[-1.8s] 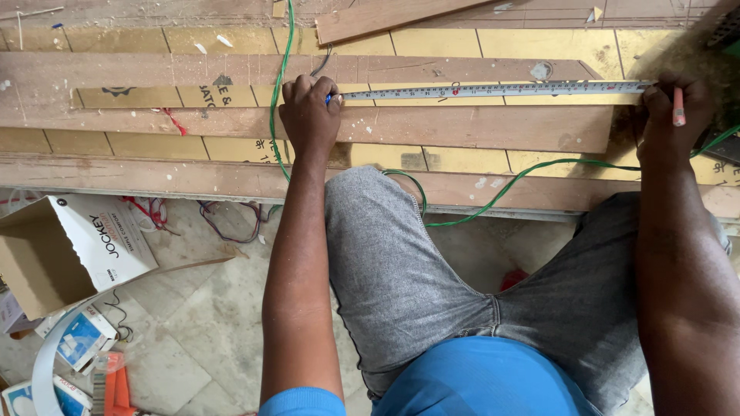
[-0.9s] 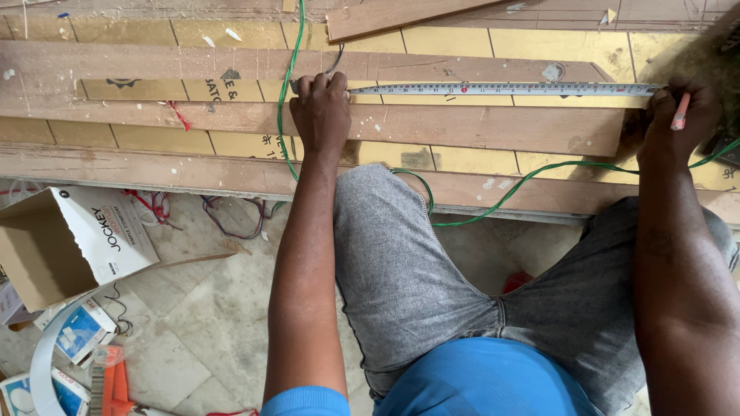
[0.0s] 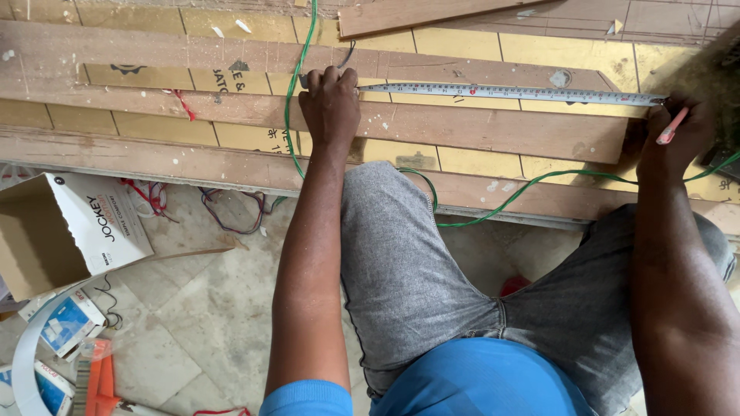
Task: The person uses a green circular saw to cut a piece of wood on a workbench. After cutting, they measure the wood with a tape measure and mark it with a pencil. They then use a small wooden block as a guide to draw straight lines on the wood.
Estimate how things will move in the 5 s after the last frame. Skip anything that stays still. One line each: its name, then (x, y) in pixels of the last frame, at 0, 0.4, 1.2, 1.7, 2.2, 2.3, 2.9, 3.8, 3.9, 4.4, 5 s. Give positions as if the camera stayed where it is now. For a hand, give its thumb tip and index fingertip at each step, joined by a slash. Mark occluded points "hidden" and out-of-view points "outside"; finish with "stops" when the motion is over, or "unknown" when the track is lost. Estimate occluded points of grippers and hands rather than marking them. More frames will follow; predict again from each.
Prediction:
red pencil: (673, 125) (669, 125) (606, 109) (483, 131) (486, 133) (488, 130) (454, 121) (426, 96) stops
right hand: (657, 119)/(665, 108) (647, 122)/(667, 105) (565, 87)/(566, 81) (453, 123)/(447, 117) (460, 121)/(452, 111) (463, 121)/(455, 111) (420, 111)/(424, 108) (395, 93)/(401, 92) stops

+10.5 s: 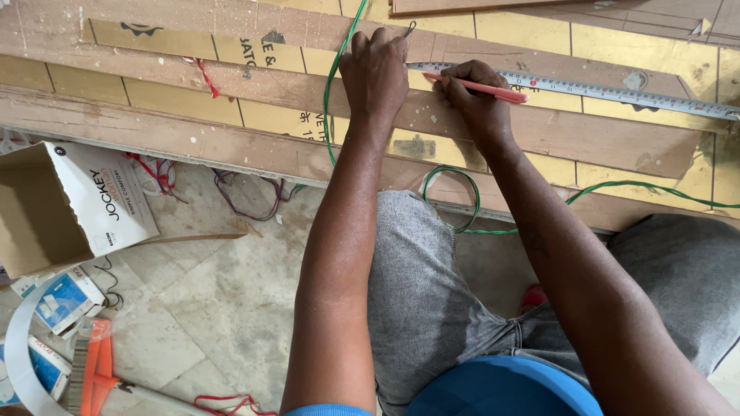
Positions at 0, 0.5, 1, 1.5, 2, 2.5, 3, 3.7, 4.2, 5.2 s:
red pencil: (474, 87) (474, 86) (474, 86) (502, 80) (495, 98) (499, 98) (495, 98) (497, 96) (497, 97) (490, 94)
right hand: (445, 77)/(446, 80) (445, 78)/(446, 80) (446, 78)/(447, 81) (475, 71)/(469, 70) (467, 88)/(462, 84) (471, 87)/(461, 84) (460, 92)/(461, 89) (461, 89)/(460, 92) (463, 91)/(461, 92) (461, 86)/(462, 84)

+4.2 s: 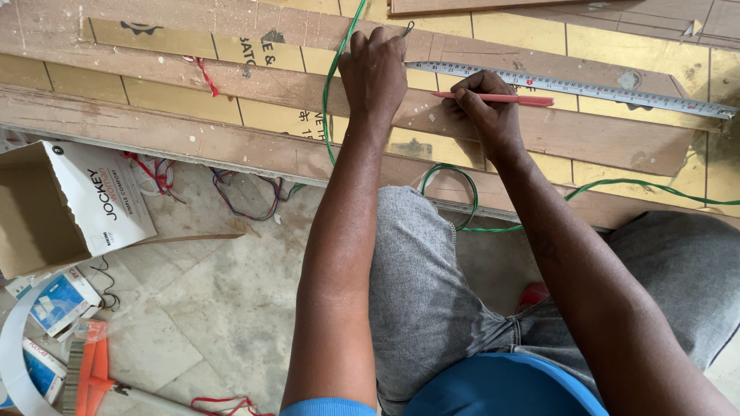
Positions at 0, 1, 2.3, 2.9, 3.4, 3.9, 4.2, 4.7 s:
blue tape measure: (406, 65) (408, 65) (401, 64) (403, 66) (393, 72) (391, 70) (391, 70) (403, 69)
red pencil: (494, 98) (487, 96) outside outside outside outside outside outside
left hand: (394, 54)/(395, 55) (395, 54)/(396, 55) (395, 66)/(397, 59) (400, 68)/(398, 63) (399, 75)/(394, 69) (394, 72)/(392, 66) (396, 72)/(394, 66) (397, 62)/(396, 62)
right hand: (460, 93)/(459, 94) (459, 87)/(460, 86) outside outside (733, 115)/outside (731, 114)/outside (730, 119)/outside (734, 79)/(716, 75)

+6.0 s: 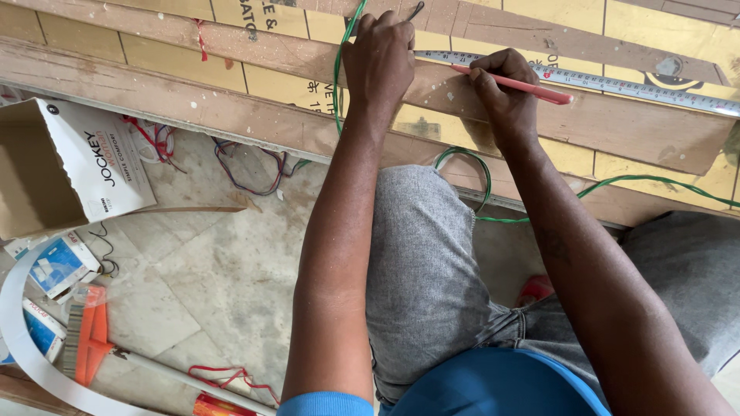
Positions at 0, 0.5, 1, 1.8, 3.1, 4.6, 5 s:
blue tape measure: (414, 54) (416, 52) (416, 53) (416, 51) (416, 53) (415, 44) (412, 71)
red pencil: (511, 83) (494, 74) (490, 76) (490, 74) (490, 76) (607, 107) (696, 146)
left hand: (399, 43)/(403, 48) (403, 40)/(404, 46) (402, 39)/(405, 45) (401, 39)/(404, 46) (402, 41)/(405, 48) (400, 37)/(402, 43) (411, 64)/(410, 64)
right hand: (474, 73)/(479, 73) (457, 65)/(464, 66) (452, 65)/(463, 68) (454, 64)/(462, 65) (453, 66)/(463, 69) (585, 81)/(583, 79) (692, 137)/(700, 119)

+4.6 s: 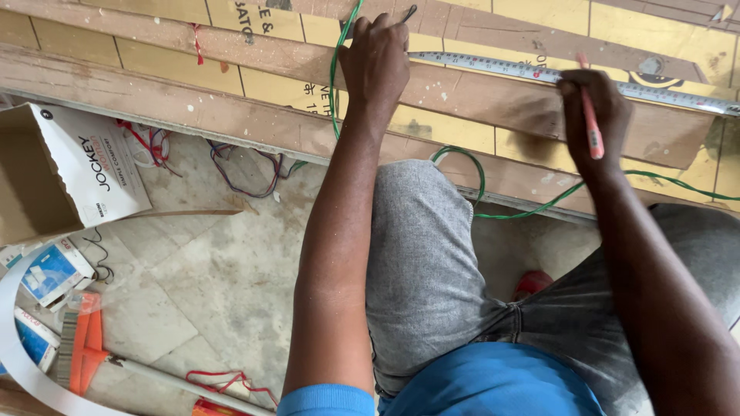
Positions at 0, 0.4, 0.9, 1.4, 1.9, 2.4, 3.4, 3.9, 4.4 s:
blue tape measure: (408, 54) (412, 80) (399, 172) (404, 195) (377, 159) (372, 145) (387, 132) (413, 145) (413, 145)
red pencil: (590, 111) (674, 148) outside (707, 161) (637, 143) (625, 56) outside (670, 209) (684, 205)
short flat wooden block: hidden outside outside outside outside outside outside (646, 79) (669, 83)
left hand: (393, 48)/(396, 53) (404, 73)/(403, 73) (420, 144)/(413, 144) (429, 159)/(411, 155) (375, 113)/(366, 120) (378, 111)/(371, 115) (378, 107)/(373, 109) (404, 85)/(405, 54) (396, 70)/(397, 42)
right hand: (568, 88)/(566, 86) (670, 139)/(677, 122) (735, 131)/outside (697, 119)/(705, 107) (619, 147)/(639, 116) (616, 56)/(624, 27) (722, 94)/outside (635, 199)/(677, 173) (649, 194)/(692, 170)

